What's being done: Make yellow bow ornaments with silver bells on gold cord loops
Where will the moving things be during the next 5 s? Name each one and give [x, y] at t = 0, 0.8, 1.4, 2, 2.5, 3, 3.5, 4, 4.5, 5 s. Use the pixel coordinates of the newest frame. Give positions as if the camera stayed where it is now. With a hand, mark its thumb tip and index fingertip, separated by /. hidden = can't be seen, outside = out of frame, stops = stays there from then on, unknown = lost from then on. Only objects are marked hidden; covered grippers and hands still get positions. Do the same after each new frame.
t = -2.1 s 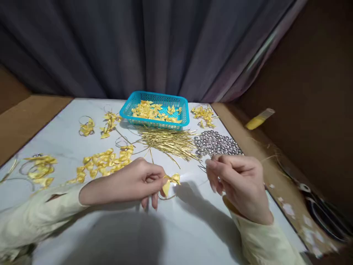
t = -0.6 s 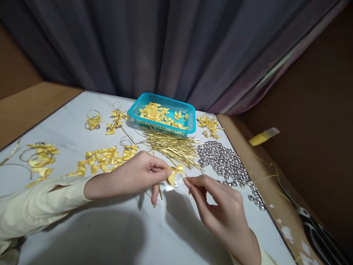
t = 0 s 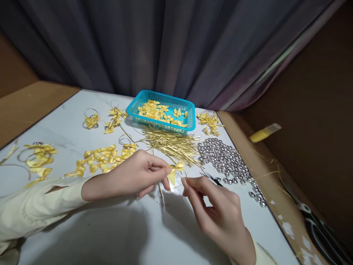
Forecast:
yellow bow with silver bell and gold cord loop: [175, 170] [176, 168] [177, 167] [177, 166] [176, 169] [177, 171] [180, 175] [178, 176] [183, 189] [183, 191]
sewing needle with yellow thread: [181, 177] [181, 176] [179, 175] [178, 175] [178, 177] [175, 180] [178, 183] [177, 184] [177, 188] [178, 192]
left hand: [173, 171]/[169, 190] [175, 168]/[169, 191] [175, 168]/[162, 192] [175, 170]/[163, 190] [170, 172]/[164, 183] [176, 171]/[167, 185] [176, 171]/[167, 188] [178, 175]/[168, 190] [181, 197]/[174, 210] [179, 198]/[172, 214]
right hand: [190, 188]/[185, 193] [188, 189]/[183, 196] [183, 185]/[182, 191] [179, 179]/[178, 188] [179, 184]/[176, 192] [181, 188]/[175, 190] [180, 192]/[173, 194] [176, 193]/[169, 193] [183, 191]/[182, 208] [184, 189]/[174, 209]

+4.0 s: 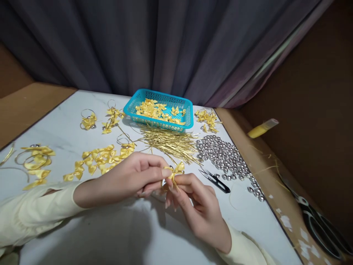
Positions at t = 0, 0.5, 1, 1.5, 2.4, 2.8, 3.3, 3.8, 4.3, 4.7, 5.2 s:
yellow bow with silver bell and gold cord loop: [175, 173] [180, 185] [180, 187] [177, 182] [171, 165] [174, 173] [173, 180] [175, 187] [168, 195] [164, 203] [167, 203]
sewing needle with yellow thread: [174, 181] [175, 185] [175, 188] [176, 192] [174, 183] [173, 180] [181, 175] [247, 156] [336, 152] [347, 152] [264, 142]
left hand: [174, 172]/[165, 187] [177, 194]/[171, 206] [175, 194]/[170, 211] [176, 186]/[171, 204] [167, 173]/[162, 185] [163, 181]/[155, 193] [164, 188]/[157, 200] [161, 190]/[152, 196] [156, 196]/[153, 203] [153, 202]/[147, 205] [165, 201]/[151, 209]
right hand: [174, 190]/[167, 190] [180, 187]/[179, 204] [181, 186]/[171, 206] [175, 186]/[172, 197] [186, 186]/[190, 178] [175, 183]/[178, 191] [182, 180]/[183, 199] [246, 156]/[238, 179] [329, 156]/[328, 169] [345, 159]/[346, 165] [271, 142]/[261, 139]

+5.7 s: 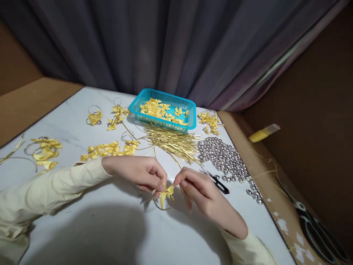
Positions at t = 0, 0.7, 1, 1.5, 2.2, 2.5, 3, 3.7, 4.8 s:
yellow bow with silver bell and gold cord loop: [166, 193] [169, 181] [169, 178] [172, 176] [177, 167] [177, 167] [176, 166] [171, 180] [160, 201]
sewing needle with yellow thread: [174, 185] hidden hidden hidden hidden hidden hidden hidden [164, 193]
left hand: [166, 193]/[153, 198] [159, 182]/[153, 189] [169, 184]/[153, 185] [171, 179]/[160, 187] [166, 177]/[175, 179] [172, 179]/[175, 183] [171, 179]/[176, 183] [167, 158]/[171, 168] [160, 198]/[147, 209]
right hand: [181, 180]/[176, 190] [168, 186]/[173, 198] [173, 181]/[181, 201] [172, 181]/[180, 199] [176, 173]/[183, 191] [176, 173]/[175, 187] [175, 169]/[178, 187] [174, 184]/[184, 200] [187, 208]/[171, 209]

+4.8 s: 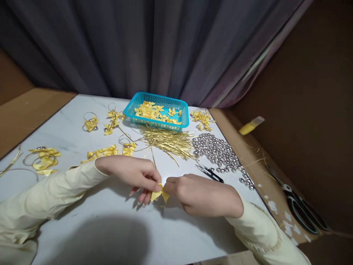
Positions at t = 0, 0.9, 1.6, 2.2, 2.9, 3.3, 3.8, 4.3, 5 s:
yellow bow with silver bell and gold cord loop: [160, 194] [163, 159] [164, 162] [171, 160] [172, 158] [172, 162] [173, 160] [172, 157] [172, 161]
sewing needle with yellow thread: [164, 187] [202, 169] [182, 166] [169, 165] [171, 165] hidden hidden hidden [176, 168]
left hand: [160, 190]/[149, 200] [160, 159]/[149, 170] [160, 162]/[148, 174] [168, 164]/[162, 181] [168, 165]/[161, 180] [169, 169]/[167, 181] [168, 163]/[162, 174] [168, 160]/[162, 170] [168, 164]/[163, 171]
right hand: [185, 197]/[171, 200] [213, 159]/[214, 155] unknown

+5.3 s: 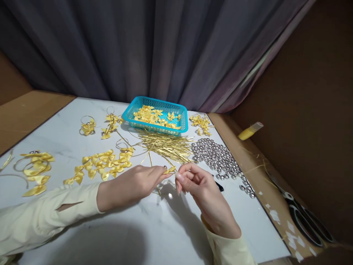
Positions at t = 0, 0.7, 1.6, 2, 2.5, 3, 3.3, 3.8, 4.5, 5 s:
yellow bow with silver bell and gold cord loop: [170, 171] [168, 174] [169, 172] [169, 172] [169, 169] [169, 171] [168, 172] [170, 180] [171, 175] [172, 186]
sewing needle with yellow thread: [176, 173] [171, 174] [173, 169] [173, 169] [176, 172] [175, 185] [168, 192] [178, 182] [185, 183] [177, 178]
left hand: [165, 178]/[159, 182] [164, 181]/[160, 185] [165, 179]/[162, 180] [166, 179]/[158, 182] [168, 174]/[160, 177] [166, 177]/[161, 176] [164, 179]/[160, 179] [163, 184]/[156, 189] [169, 180]/[160, 184] [168, 190]/[156, 194]
right hand: [176, 173]/[179, 179] [173, 173]/[169, 177] [176, 172]/[172, 170] [178, 172]/[173, 168] [180, 173]/[177, 173] [178, 186]/[178, 188] [169, 193]/[172, 197] [181, 178]/[181, 182] [187, 184]/[187, 187] [182, 175]/[180, 179]

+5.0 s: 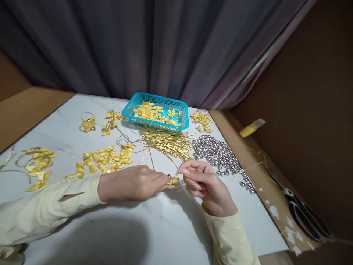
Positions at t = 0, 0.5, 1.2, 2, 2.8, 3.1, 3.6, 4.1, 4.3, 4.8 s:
yellow bow with silver bell and gold cord loop: [173, 181] [173, 173] [169, 162] [168, 162] [172, 161] stops
sewing needle with yellow thread: [178, 173] [186, 180] [163, 179] [162, 174] hidden hidden hidden hidden hidden hidden
left hand: [169, 185]/[157, 190] [170, 175]/[161, 182] [165, 162]/[156, 176] [165, 163]/[155, 177] [169, 160]/[150, 176] [171, 167]/[154, 176] [170, 163]/[155, 178] [171, 166]/[160, 178] [172, 161]/[159, 175] [173, 165]/[162, 175]
right hand: [182, 170]/[180, 174] [191, 179]/[190, 182] [166, 180]/[164, 174] [165, 178]/[163, 179] [168, 173]/[167, 186] [168, 172]/[167, 184] [168, 171]/[167, 184] [168, 171]/[167, 184] [168, 172]/[168, 186] [168, 171]/[165, 183]

